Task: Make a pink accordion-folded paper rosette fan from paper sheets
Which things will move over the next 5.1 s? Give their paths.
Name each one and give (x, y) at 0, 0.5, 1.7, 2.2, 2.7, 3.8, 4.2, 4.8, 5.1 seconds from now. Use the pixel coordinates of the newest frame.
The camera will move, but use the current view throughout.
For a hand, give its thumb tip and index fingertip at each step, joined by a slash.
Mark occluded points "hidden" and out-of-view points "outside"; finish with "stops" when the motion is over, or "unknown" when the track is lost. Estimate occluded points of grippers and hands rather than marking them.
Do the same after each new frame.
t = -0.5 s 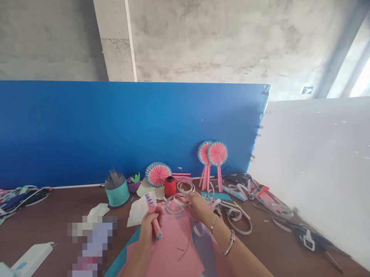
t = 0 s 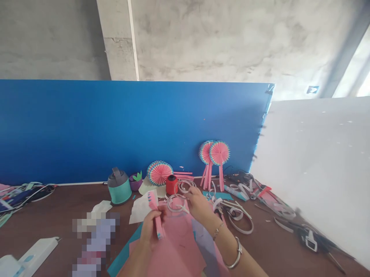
pink pleated paper fan with teal edge: (156, 215) (146, 206) (167, 223) (167, 221) (171, 217) (162, 215) (162, 215) (162, 216) (161, 218)
white double-sided tape roll: (186, 186) (202, 186) (182, 211) (181, 208) (181, 213) (179, 213) stops
left hand: (161, 213)/(164, 209) (148, 208)/(150, 207) (176, 210)/(177, 208) (174, 211)/(174, 211) (174, 216)/(176, 206) (170, 210)/(165, 202) (169, 210)/(164, 202) (171, 210)/(165, 203) (172, 211)/(166, 210)
right hand: (190, 200)/(182, 199) (203, 193)/(202, 198) (183, 224)/(176, 219) (190, 206)/(186, 215) (183, 218)/(181, 221) (192, 220)/(182, 208) stops

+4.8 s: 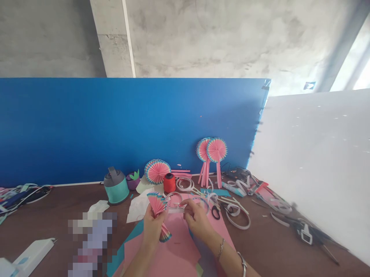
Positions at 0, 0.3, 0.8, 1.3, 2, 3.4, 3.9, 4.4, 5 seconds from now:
pink pleated paper fan with teal edge: (159, 214) (158, 216) (158, 216) (159, 216) (161, 216) (165, 223) (169, 228) (157, 217) (160, 222)
white double-sided tape roll: (176, 212) (176, 213) (176, 213) (176, 213) (177, 214) (180, 209) (187, 206) (191, 203) (190, 203)
left hand: (168, 208)/(163, 201) (169, 208)/(163, 208) (169, 208)/(162, 207) (169, 208)/(163, 205) (170, 208)/(165, 201) (168, 218)/(164, 216) (173, 215)/(171, 222) (168, 203)/(162, 207) (170, 210)/(171, 205)
right hand: (189, 215)/(180, 206) (188, 215)/(179, 208) (187, 215)/(180, 209) (186, 215)/(179, 208) (184, 214)/(179, 207) (184, 209)/(181, 203) (184, 209)/(183, 204) (191, 211)/(184, 204) (189, 205)/(190, 210)

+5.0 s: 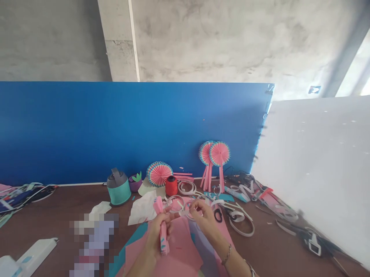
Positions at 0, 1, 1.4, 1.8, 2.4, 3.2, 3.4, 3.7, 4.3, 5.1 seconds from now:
pink pleated paper fan with teal edge: (162, 225) (169, 240) (172, 247) (173, 249) (174, 249) (175, 249) (176, 250) (176, 252) (177, 251) (180, 239)
short white tape strip: (182, 213) (182, 237) (187, 231) (184, 232) (185, 230) (185, 229) (185, 230) (185, 232) (186, 229) (185, 221)
right hand: (191, 209)/(192, 214) (187, 227)/(190, 225) (189, 222)/(192, 222) (186, 223)/(190, 223) (186, 225)/(189, 223) (191, 220)/(190, 223) (190, 222)/(190, 224) (188, 224)/(190, 226) (188, 217)/(192, 212) (185, 210)/(190, 217)

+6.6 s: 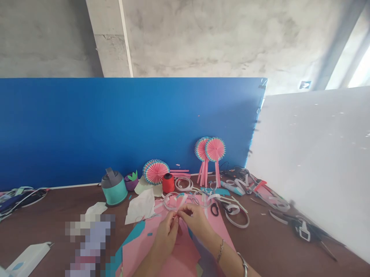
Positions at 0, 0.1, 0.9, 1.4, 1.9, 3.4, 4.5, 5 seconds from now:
pink pleated paper fan with teal edge: (177, 215) (177, 215) (177, 215) (176, 215) (177, 215) (170, 209) (172, 216) (175, 210)
short white tape strip: (182, 204) (181, 204) (182, 203) (181, 204) (181, 204) (210, 187) hidden hidden
left hand: (179, 215)/(181, 224) (179, 215)/(180, 224) (177, 217)/(179, 224) (176, 217)/(179, 225) (176, 218)/(179, 224) (173, 210)/(174, 217) (167, 207)/(171, 206) (171, 208)/(170, 212)
right hand: (179, 212)/(178, 217) (180, 213)/(178, 218) (180, 214)/(176, 219) (181, 214)/(176, 219) (182, 215)/(178, 222) (210, 192)/(209, 196) (179, 226)/(170, 218) (178, 219)/(173, 218)

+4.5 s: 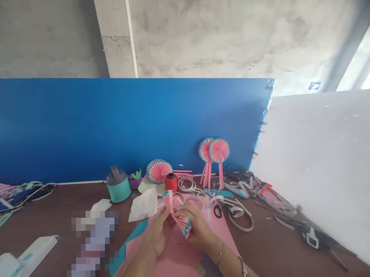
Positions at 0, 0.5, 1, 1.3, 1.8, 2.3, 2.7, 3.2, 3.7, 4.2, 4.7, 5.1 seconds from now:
pink pleated paper fan with teal edge: (175, 215) (178, 210) (183, 206) (183, 206) (182, 203) (182, 201) (181, 201) (180, 203) (182, 209) (179, 210) (183, 215) (182, 215)
left hand: (171, 206)/(174, 205) (174, 207)/(173, 212) (180, 213)/(184, 208) (178, 213)/(181, 218) (175, 211)/(179, 213) (174, 211)/(178, 210) (174, 210)/(177, 208) (172, 210)/(174, 206) (180, 212)/(181, 210) (176, 208)/(179, 208) (179, 211)/(182, 212) (176, 208)/(177, 203)
right hand: (182, 226)/(173, 218) (181, 219)/(176, 218) (180, 214)/(178, 214) (180, 214)/(178, 216) (185, 211)/(188, 210) (185, 210)/(188, 210) (184, 208)/(190, 212) (189, 204)/(182, 201) (190, 202)/(186, 203) (187, 203)/(186, 195) (188, 204)/(187, 198) (187, 205)/(190, 205)

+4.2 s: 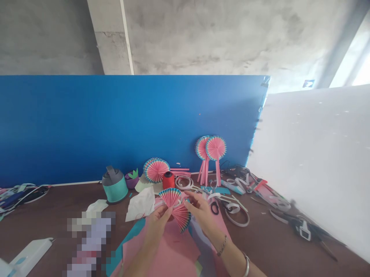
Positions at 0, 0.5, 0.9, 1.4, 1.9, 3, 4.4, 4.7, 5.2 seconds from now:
left hand: (173, 206)/(176, 207) (176, 209)/(180, 210) (172, 206)/(174, 202) (169, 204)/(172, 204) (168, 204)/(169, 204) (168, 204)/(169, 204) (169, 205)/(168, 204) stops
right hand: (184, 201)/(183, 193) (185, 202)/(184, 196) (184, 203)/(187, 203) (183, 206)/(184, 205) (185, 207)/(181, 208) (185, 208)/(181, 211) (184, 211)/(180, 215) (186, 212)/(182, 212) (179, 209)/(182, 215)

